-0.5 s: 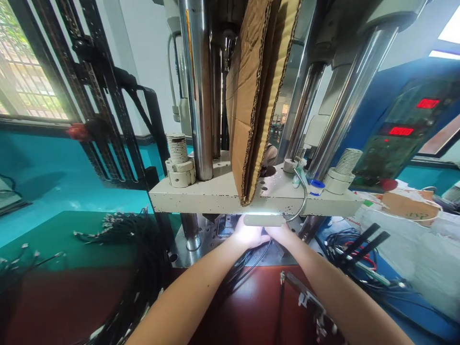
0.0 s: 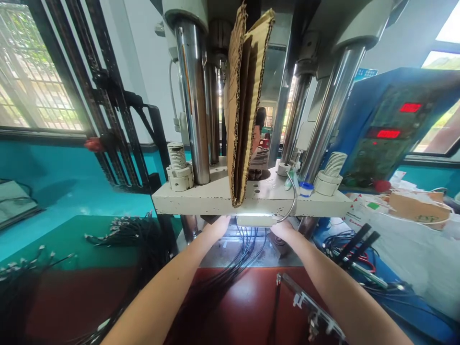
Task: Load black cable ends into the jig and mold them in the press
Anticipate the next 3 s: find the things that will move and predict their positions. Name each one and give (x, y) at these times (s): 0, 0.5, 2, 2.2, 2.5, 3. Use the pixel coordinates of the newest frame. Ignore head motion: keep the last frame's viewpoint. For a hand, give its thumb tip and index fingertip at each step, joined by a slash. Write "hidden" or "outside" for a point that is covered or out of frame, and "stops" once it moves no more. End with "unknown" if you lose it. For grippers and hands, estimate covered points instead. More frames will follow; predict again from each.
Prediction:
left hand: (228, 217)/(229, 221) (251, 231)/(251, 223) (261, 232)/(258, 218) (254, 230)/(252, 217) (242, 236)/(244, 222) (242, 234)/(242, 221)
right hand: (268, 224)/(271, 224) (273, 230)/(261, 223) (265, 229)/(255, 223) unknown

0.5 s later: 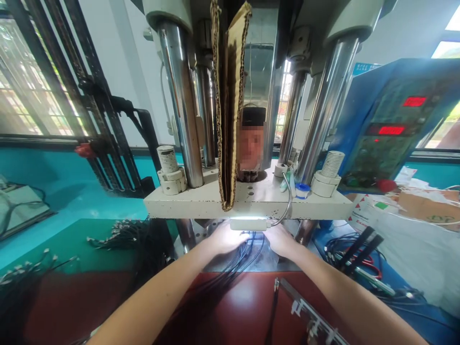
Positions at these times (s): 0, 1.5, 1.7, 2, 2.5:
left hand: (248, 234)/(249, 225) (258, 235)/(256, 220) (252, 233)/(250, 219) (239, 239)/(241, 224) (239, 236)/(240, 223)

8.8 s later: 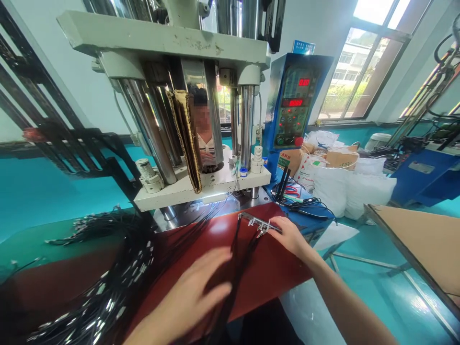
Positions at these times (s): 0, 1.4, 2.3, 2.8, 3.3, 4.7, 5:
long metal jig bar: (267, 227) (274, 229) (276, 229) (267, 225) (258, 227) (256, 233) (256, 233)
bunch of black cables with connectors: (239, 268) (232, 265) (249, 275) (234, 283) (237, 289) (237, 294) (237, 294)
right hand: (272, 229)/(269, 225) (302, 250)/(297, 244) (255, 223)/(246, 228) (290, 238)/(283, 233) (266, 246)/(267, 248) (266, 243)/(259, 235) (265, 244)/(259, 235)

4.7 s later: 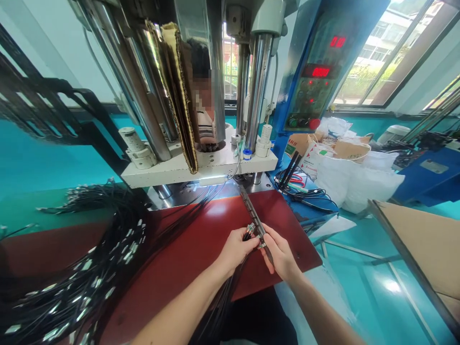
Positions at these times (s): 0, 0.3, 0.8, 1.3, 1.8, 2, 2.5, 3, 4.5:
long metal jig bar: (256, 222) (256, 222) (257, 221) (255, 223) (253, 223) (257, 222) (252, 224) (254, 222) (247, 226)
left hand: (261, 239)/(255, 242) (262, 237)/(255, 242) (252, 230)/(248, 236) (257, 234)/(250, 241) (251, 225)/(247, 234) (249, 224)/(242, 231) (251, 227)/(245, 235) (236, 215)/(234, 223) (234, 220)/(229, 231)
right hand: (265, 234)/(258, 223) (264, 234)/(258, 223) (267, 234)/(260, 223) (265, 235)/(258, 224) (263, 235)/(257, 224) (266, 234)/(259, 224) (262, 237)/(256, 225) (264, 235)/(257, 224) (259, 241)/(252, 231)

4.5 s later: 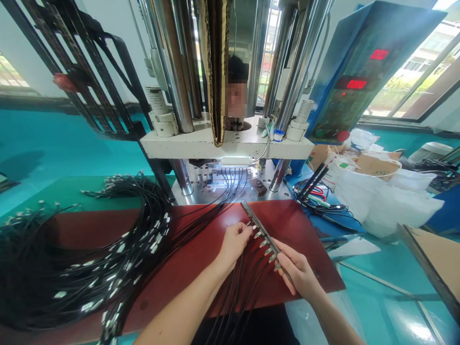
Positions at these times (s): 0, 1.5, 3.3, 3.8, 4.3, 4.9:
long metal jig bar: (264, 235) (255, 235) (268, 252) stops
long metal jig bar: (234, 168) (234, 168) hidden hidden (241, 186) (295, 205)
bunch of black cables with connectors: (219, 205) (219, 205) (227, 195) (231, 199) (249, 225) (271, 269)
bunch of black cables with connectors: (244, 278) (243, 275) (237, 246) stops
left hand: (253, 226)/(248, 237) (247, 222)/(242, 230) (229, 207)/(227, 203) (231, 210)/(232, 204) (261, 215)/(265, 220) (291, 272)/(291, 281)

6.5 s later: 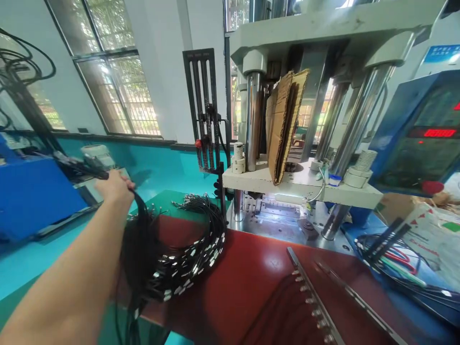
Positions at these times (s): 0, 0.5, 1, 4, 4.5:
long metal jig bar: (315, 297) (324, 297) (321, 275) hidden hidden
bunch of black cables with connectors: (277, 316) (278, 319) (308, 330) hidden (276, 244)

